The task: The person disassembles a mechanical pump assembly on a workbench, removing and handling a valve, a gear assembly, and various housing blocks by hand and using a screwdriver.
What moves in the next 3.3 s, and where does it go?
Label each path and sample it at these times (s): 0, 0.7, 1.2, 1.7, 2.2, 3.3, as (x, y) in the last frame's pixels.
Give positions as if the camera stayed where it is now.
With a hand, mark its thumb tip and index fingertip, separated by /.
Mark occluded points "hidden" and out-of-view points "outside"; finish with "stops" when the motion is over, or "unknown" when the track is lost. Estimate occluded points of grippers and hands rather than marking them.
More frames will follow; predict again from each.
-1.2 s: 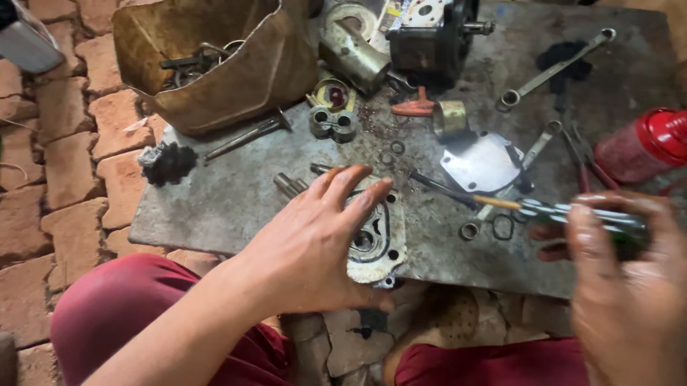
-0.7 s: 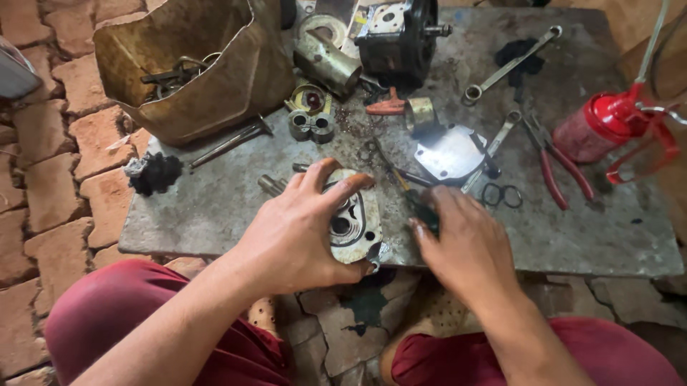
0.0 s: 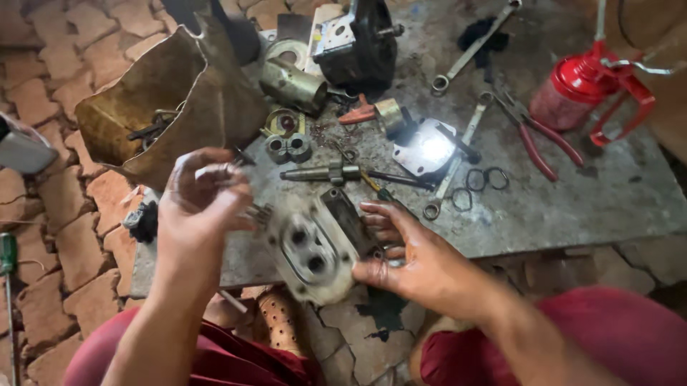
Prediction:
metal pump housing block: (319, 247) (314, 215) (332, 194) (291, 224) (230, 244) (196, 226)
left hand: (274, 203)/(268, 159) (281, 170)/(290, 162) (251, 168)/(275, 152) (275, 230)/(261, 171) (208, 234)/(201, 211) (91, 180)/(127, 211)
right hand: (355, 270)/(358, 209) (300, 252)/(344, 184) (354, 195)/(377, 161) (346, 184)/(309, 209) (307, 235)/(319, 201) (299, 250)/(310, 214)

